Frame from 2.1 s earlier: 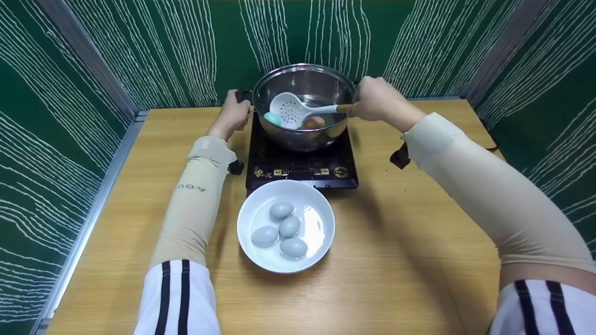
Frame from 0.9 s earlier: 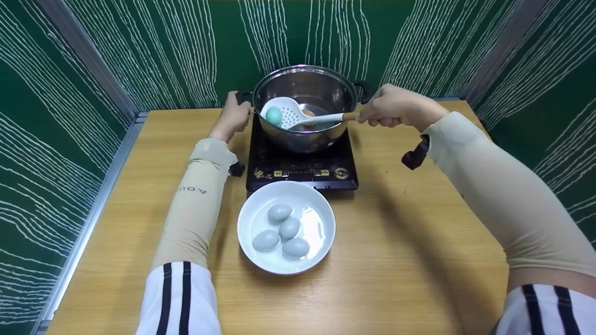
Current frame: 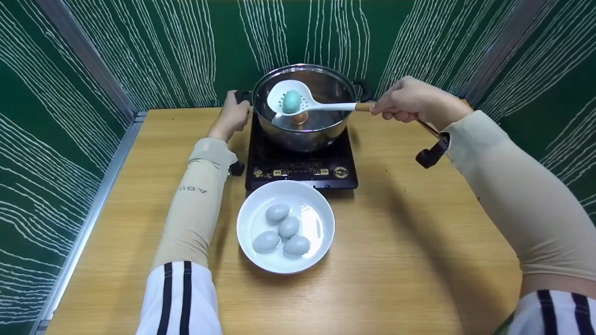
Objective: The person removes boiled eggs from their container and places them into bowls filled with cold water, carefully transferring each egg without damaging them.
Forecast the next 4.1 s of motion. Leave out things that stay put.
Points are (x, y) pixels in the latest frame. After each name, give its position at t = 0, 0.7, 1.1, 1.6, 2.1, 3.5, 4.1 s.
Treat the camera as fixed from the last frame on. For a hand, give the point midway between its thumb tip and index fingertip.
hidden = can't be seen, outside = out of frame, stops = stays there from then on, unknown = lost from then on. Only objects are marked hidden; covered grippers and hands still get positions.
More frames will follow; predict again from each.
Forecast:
white slotted spoon with wooden handle: (307, 102) (309, 101) (310, 102) (307, 106) (306, 116) (305, 154) (307, 170)
turquoise egg: (292, 101) (292, 100) (293, 102) (287, 107) (285, 118) (279, 163) (279, 182)
right hand: (383, 110) (390, 108) (393, 108) (398, 110) (401, 118) (403, 147) (402, 158)

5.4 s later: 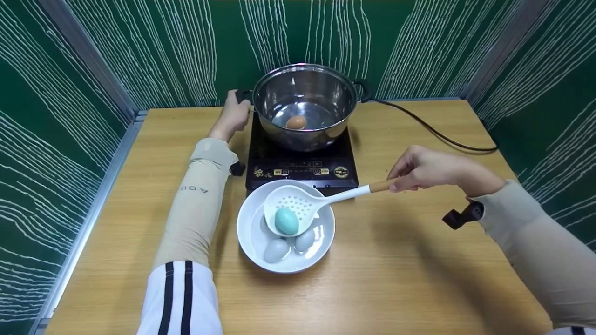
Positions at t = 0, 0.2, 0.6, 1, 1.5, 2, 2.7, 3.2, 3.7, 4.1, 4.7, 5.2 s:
white slotted spoon with wooden handle: (315, 205) (313, 211) (314, 216) (314, 216) (314, 211) (307, 189) (306, 144) (312, 107) (318, 88) (320, 86) (323, 80) (325, 80)
turquoise egg: (286, 221) (287, 229) (288, 240) (291, 246) (282, 255) stops
right hand: (400, 187) (400, 191) (401, 192) (402, 190) (402, 187) (404, 171) (409, 147) (412, 131) (411, 122) (406, 119) (407, 108) (404, 99)

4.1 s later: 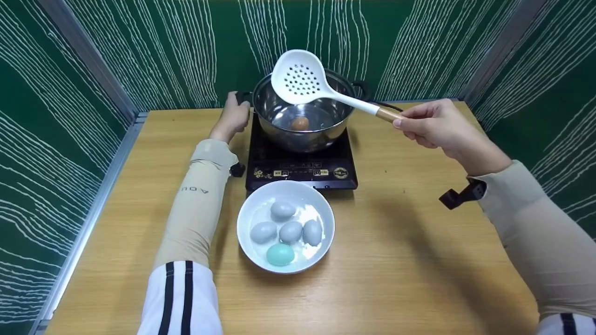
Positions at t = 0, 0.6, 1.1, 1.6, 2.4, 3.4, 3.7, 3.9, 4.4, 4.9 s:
white slotted spoon with wooden handle: (319, 87) (322, 81) (324, 81) (325, 87) (328, 98) (311, 115) (308, 121) (306, 120) (303, 120) (299, 117)
brown egg: (300, 124) (300, 124) (300, 124) (300, 124) (300, 124) hidden hidden hidden hidden (277, 118)
right hand: (404, 120) (405, 109) (402, 99) (398, 95) (395, 97) (381, 103) (380, 107) (379, 109) (379, 114) (377, 117)

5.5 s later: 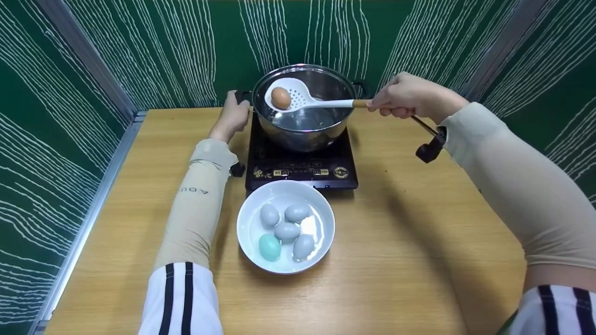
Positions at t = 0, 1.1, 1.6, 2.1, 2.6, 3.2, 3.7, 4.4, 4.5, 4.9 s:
white slotted spoon with wooden handle: (304, 100) (306, 99) (308, 108) (307, 120) (309, 136) (308, 152) (307, 171) (308, 199) (307, 202) (305, 208)
brown egg: (280, 98) (283, 97) (284, 107) (282, 122) (283, 141) (282, 161) (282, 184) (285, 221) (284, 224) (284, 234)
right hand: (380, 106) (391, 107) (399, 116) (405, 126) (406, 137) (405, 148) (401, 159) (393, 177) (393, 179) (390, 184)

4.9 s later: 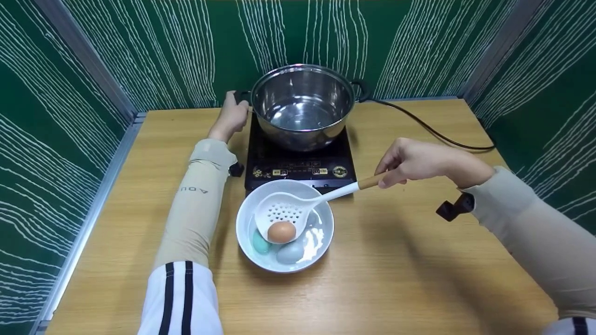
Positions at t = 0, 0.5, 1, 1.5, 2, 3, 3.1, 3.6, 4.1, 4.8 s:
white slotted spoon with wooden handle: (304, 207) (302, 212) (300, 207) (301, 190) (305, 176) (318, 139) (321, 133) (330, 109) (343, 83) (367, 66)
brown egg: (281, 232) (281, 243) (292, 252) stops
right hand: (388, 182) (388, 186) (387, 183) (394, 171) (401, 162) (415, 146) (417, 144) (420, 136) (421, 127) (426, 122)

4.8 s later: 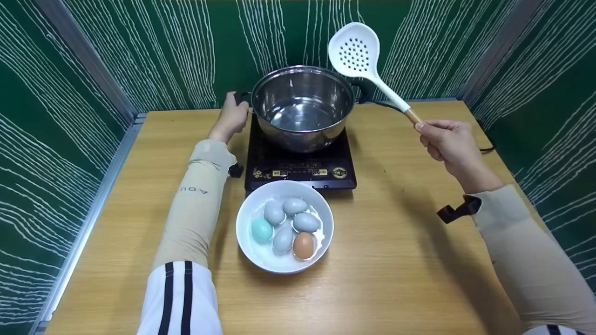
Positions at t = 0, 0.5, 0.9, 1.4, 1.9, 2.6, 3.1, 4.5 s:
white slotted spoon with wooden handle: (367, 68) (380, 75) (390, 84) (391, 97) (389, 113) (383, 130) (384, 137) (385, 137)
right hand: (426, 124) (427, 130) (428, 137) (426, 147) (421, 158) (416, 170) (415, 174) (413, 178)

